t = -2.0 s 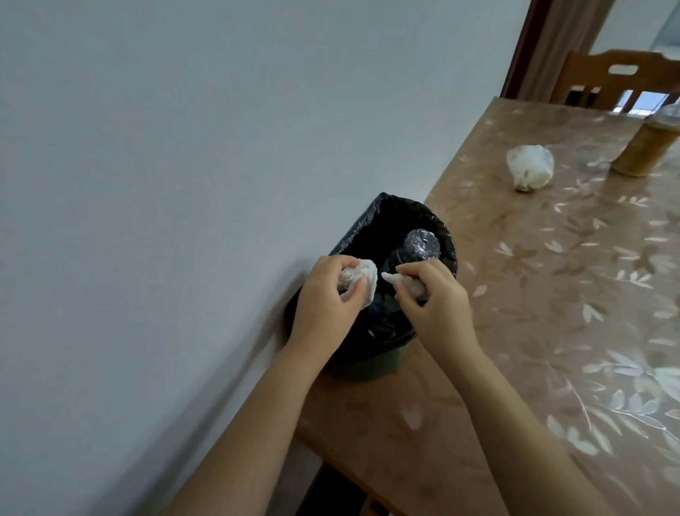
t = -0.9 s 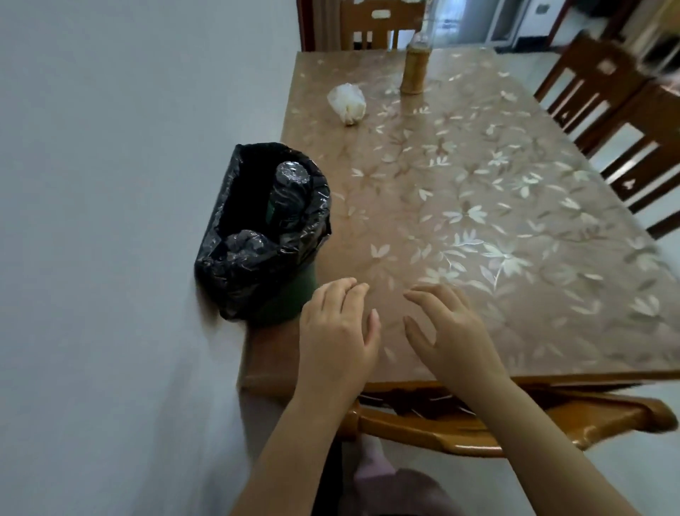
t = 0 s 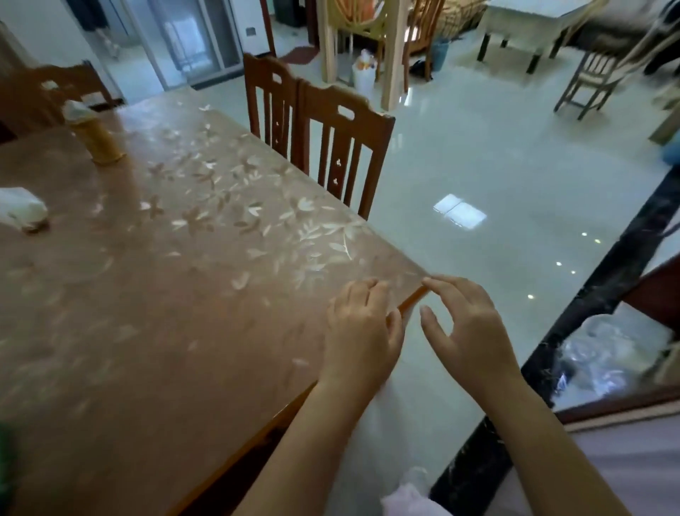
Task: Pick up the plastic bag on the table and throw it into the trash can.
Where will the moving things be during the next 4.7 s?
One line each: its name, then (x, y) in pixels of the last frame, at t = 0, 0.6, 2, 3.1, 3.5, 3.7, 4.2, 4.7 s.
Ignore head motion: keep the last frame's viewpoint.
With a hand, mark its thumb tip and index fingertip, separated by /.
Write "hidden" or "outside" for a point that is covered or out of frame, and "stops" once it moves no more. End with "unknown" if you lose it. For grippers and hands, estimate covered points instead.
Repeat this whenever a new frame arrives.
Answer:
left hand: (393, 314)/(385, 285) (524, 203)/(518, 187) (462, 51)/(457, 41) (297, 15)/(289, 11) (237, 9)/(229, 6) (208, 4)/(198, 1) (150, 9)/(139, 6) (92, 16)/(82, 13)
right hand: (423, 308)/(426, 281) (566, 209)/(568, 191) (478, 41)/(475, 33) (304, 5)/outside (247, 5)/outside (216, 1)/outside (155, 8)/(144, 3) (95, 17)/(84, 13)

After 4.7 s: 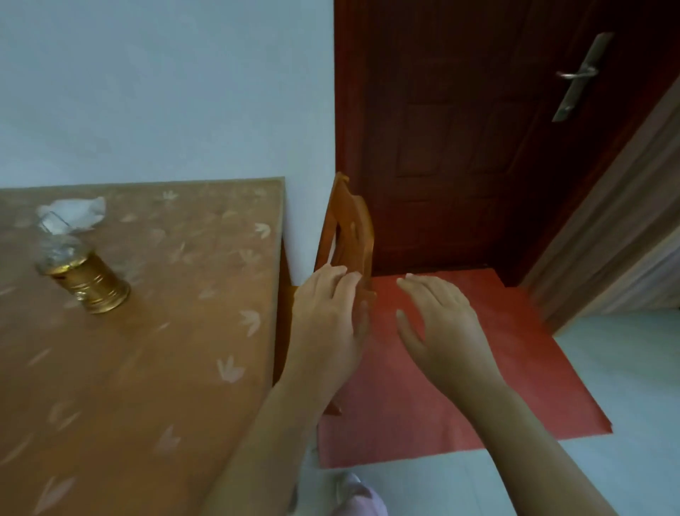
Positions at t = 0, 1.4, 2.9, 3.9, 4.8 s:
translucent white plastic bag: (74, 214) (74, 214) (74, 214) (94, 207) (225, 192)
left hand: (363, 301)/(354, 275) (316, 136)/(304, 127) (161, 234)/(139, 241) (165, 234)/(143, 243) (238, 205)/(217, 203)
right hand: (400, 313)/(400, 283) (329, 119)/(319, 110) (121, 204)/(101, 193) (119, 209)/(120, 211) (220, 182)/(217, 182)

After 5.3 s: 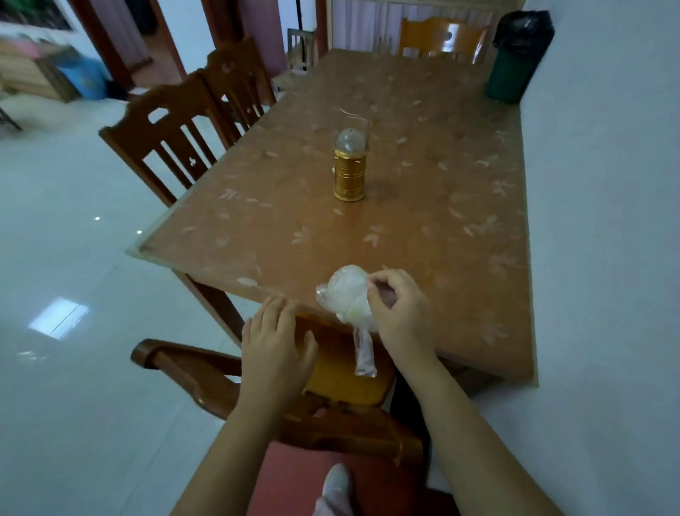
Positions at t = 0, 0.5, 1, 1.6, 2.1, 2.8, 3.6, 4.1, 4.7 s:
translucent white plastic bag: (350, 298) (207, 347) outside outside outside (87, 37) outside outside outside
left hand: (307, 335)/(296, 305) (154, 393)/(142, 369) outside outside outside (78, 51)/(79, 44) outside outside outside
right hand: (372, 284)/(366, 281) (222, 309)/(210, 311) (2, 247)/outside outside outside (96, 26)/(95, 25) outside outside outside

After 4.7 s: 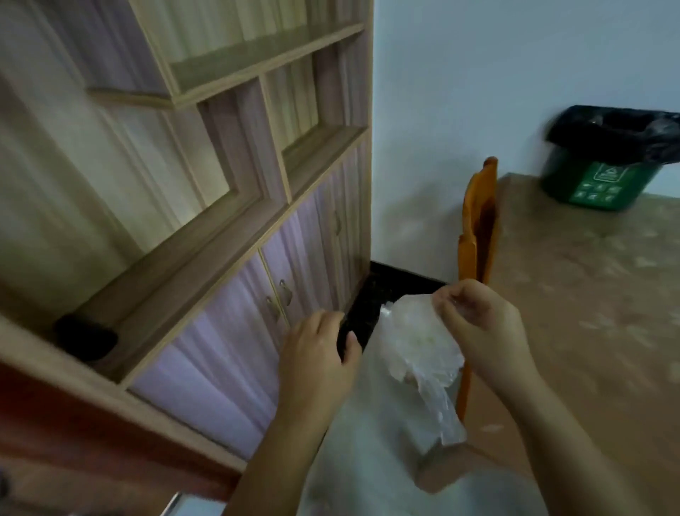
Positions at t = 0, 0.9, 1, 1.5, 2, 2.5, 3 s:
translucent white plastic bag: (421, 340) (466, 128) (479, 125) (537, 104) (610, 84) (639, 79) (615, 114)
left hand: (350, 333)/(341, 322) (431, 142)/(430, 139) (440, 137)/(440, 133) (503, 112)/(509, 106) (566, 110)/(576, 103) (579, 128)/(584, 122) (578, 124)/(583, 120)
right hand: (436, 299)/(432, 303) (487, 113)/(483, 110) (500, 110)/(496, 106) (565, 91)/(559, 83) (649, 63)/(644, 55) outside (626, 113)/(631, 110)

